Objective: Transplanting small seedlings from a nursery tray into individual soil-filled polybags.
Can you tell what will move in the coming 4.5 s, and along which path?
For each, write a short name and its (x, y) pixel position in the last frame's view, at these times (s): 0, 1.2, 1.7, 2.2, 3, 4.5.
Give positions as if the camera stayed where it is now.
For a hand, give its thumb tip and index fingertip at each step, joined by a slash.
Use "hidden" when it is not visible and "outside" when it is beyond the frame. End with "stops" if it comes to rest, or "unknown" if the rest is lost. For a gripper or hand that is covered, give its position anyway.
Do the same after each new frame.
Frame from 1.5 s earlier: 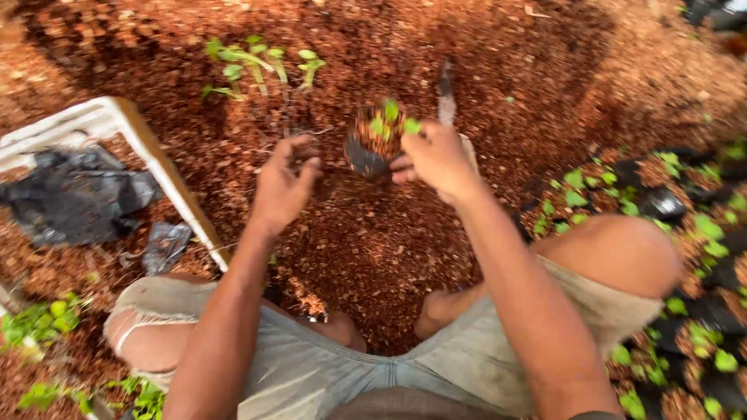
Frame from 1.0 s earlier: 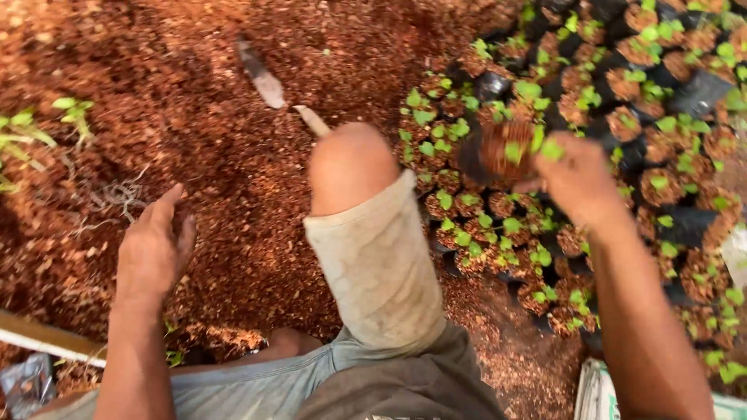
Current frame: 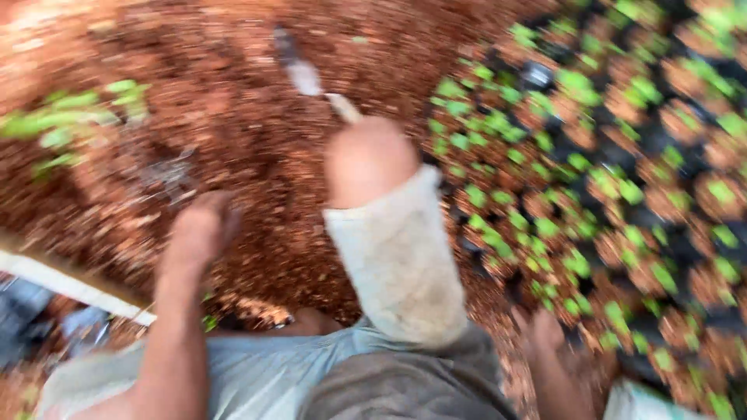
small black polybag: hidden outside outside outside (185, 167) (209, 206)
left hand: (236, 216)/(233, 202) outside outside outside (155, 173)/(149, 168) (194, 218)/(185, 208)

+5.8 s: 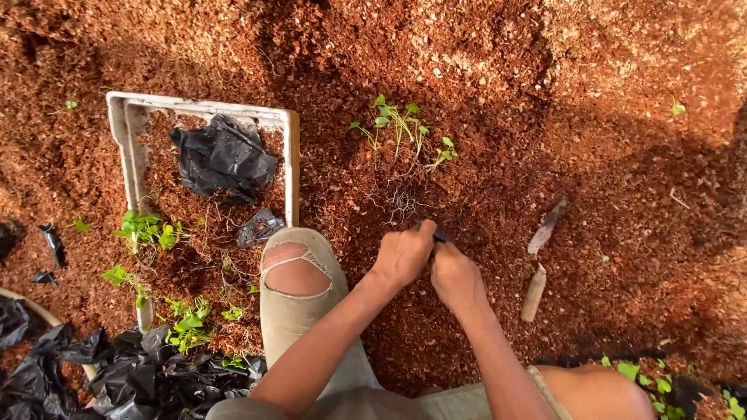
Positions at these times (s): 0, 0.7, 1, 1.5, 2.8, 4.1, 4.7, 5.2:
small black polybag: (439, 236) (439, 230) (445, 221) (437, 238) (436, 247) (443, 255) (442, 246) (440, 246)
left hand: (425, 240)/(427, 238) (424, 245)/(434, 233) (428, 242)/(441, 226) (422, 236)/(429, 233) (419, 254)/(433, 238) (421, 240)/(431, 224) (431, 245)/(430, 235) (429, 238)/(428, 237)
right hand: (439, 261)/(435, 254) (439, 247)/(436, 234) (441, 250)/(437, 229) (472, 212)/(466, 206) (448, 239)/(445, 226) (459, 238)/(461, 239) (465, 251)/(460, 264) (460, 250)/(449, 244)

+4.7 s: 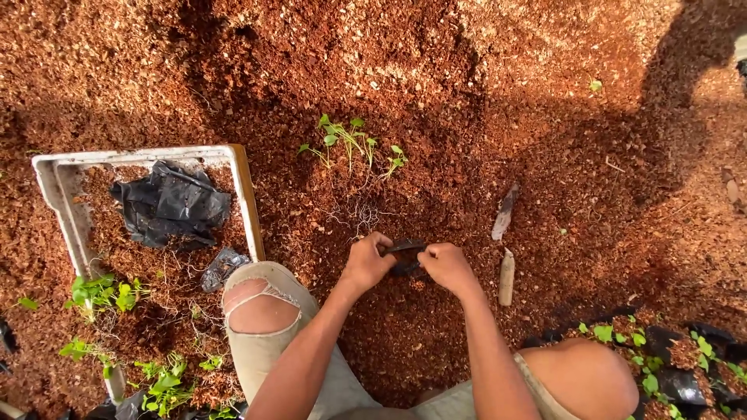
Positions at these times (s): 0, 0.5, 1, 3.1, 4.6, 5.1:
left hand: (394, 259)/(392, 249) (391, 252)/(390, 251) (390, 251)/(387, 246) (390, 251)/(392, 246) (391, 254)/(391, 242) (402, 250)/(400, 233)
right hand: (427, 259)/(425, 272) (421, 260)/(410, 255) (410, 274)/(410, 276) (411, 281)/(409, 284) (416, 275)/(411, 273) (431, 263)/(424, 261)

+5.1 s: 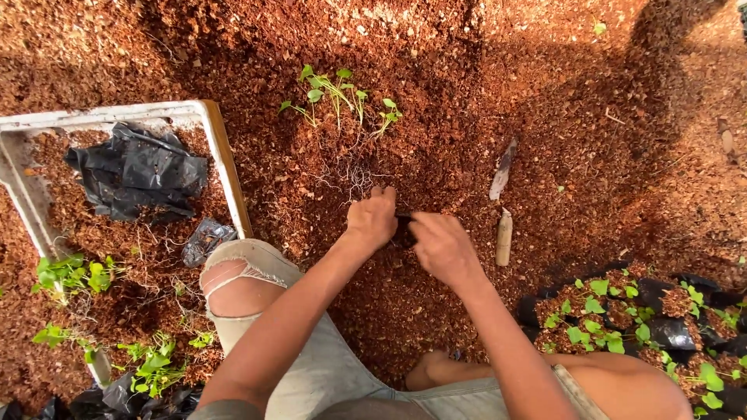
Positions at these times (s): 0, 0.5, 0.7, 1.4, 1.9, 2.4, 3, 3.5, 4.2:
small black polybag: (403, 228) (405, 220) (401, 222) (398, 223) (395, 219) (393, 220) (393, 220) (393, 220) (400, 212)
green leafy seedling: (389, 114) (389, 114) (389, 114) (389, 114) (389, 114) (382, 109) (384, 132) (437, 138) (424, 182)
tiny thin sprout: (361, 97) (361, 97) (361, 97) (361, 97) (361, 97) (361, 97) (361, 97) (344, 125) (343, 137)
left hand: (390, 219)/(388, 201) (383, 223)/(398, 219) (387, 218)/(398, 210) (383, 222)/(398, 211) (383, 219)/(395, 213) (369, 206)/(373, 203) (365, 163)/(363, 144) (340, 149)/(342, 149) (384, 210)/(391, 203)
right hand: (422, 232)/(415, 230) (436, 269)/(436, 246) (441, 247)/(439, 231) (446, 224)/(444, 212) (402, 247)/(402, 244) (385, 132)/(387, 131) (384, 156)/(381, 158) (429, 166)/(425, 161) (422, 206)/(418, 203)

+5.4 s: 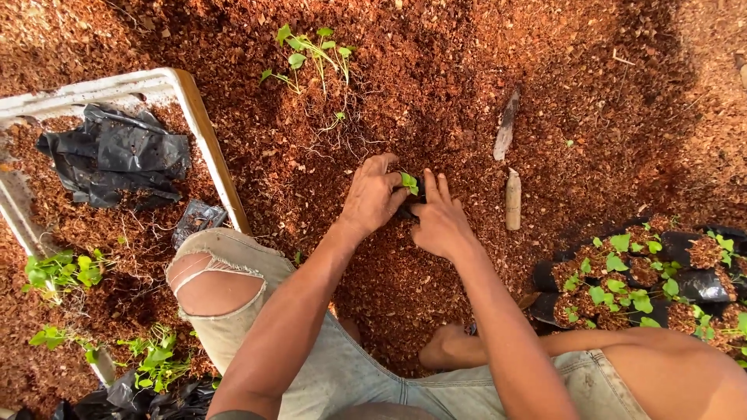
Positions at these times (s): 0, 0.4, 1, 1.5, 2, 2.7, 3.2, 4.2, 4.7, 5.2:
green leafy seedling: (409, 183) (410, 185) (418, 185) (418, 190) (418, 184) (413, 178) (414, 185) (416, 190) stops
right hand: (421, 230)/(417, 211) (427, 204)/(424, 195) (419, 201)/(420, 201) (417, 205)/(418, 204) (433, 238)/(443, 208) (436, 211)/(427, 195) (438, 200)/(433, 193) (423, 207)/(431, 198) (416, 214)/(417, 201) (417, 213)/(415, 205)

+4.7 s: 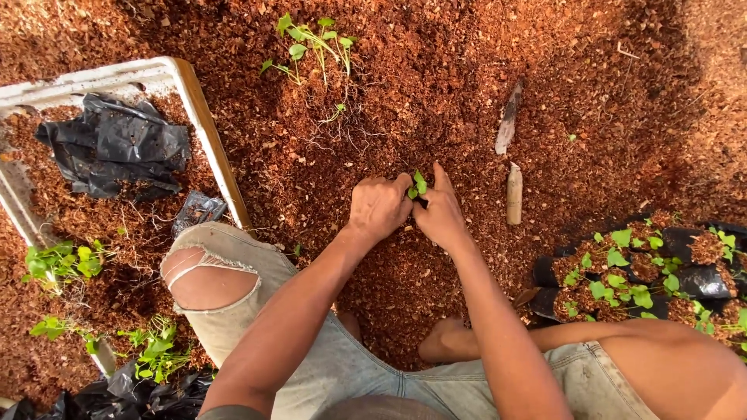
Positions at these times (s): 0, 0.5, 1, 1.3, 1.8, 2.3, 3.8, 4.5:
small black polybag: (417, 196) (417, 199) (421, 195) (414, 191) (403, 188) (415, 194) (415, 202) (412, 204)
green leafy seedling: (418, 186) (422, 187) (421, 191) (425, 200) (424, 212) (422, 183) (416, 185) (413, 192)
left hand: (401, 195)/(402, 190) (408, 192)/(411, 191) (407, 196)/(407, 194) (405, 196)/(409, 202) (404, 207)/(408, 207) (403, 187)/(408, 189) (403, 191)/(403, 191) (391, 204)/(395, 199)
right hand: (417, 208)/(418, 196) (418, 208)/(416, 200) (422, 229)/(437, 201) (450, 222)/(445, 207) (426, 173)/(413, 166) (448, 163)/(439, 166) (427, 206)/(426, 197) (415, 209)/(415, 203)

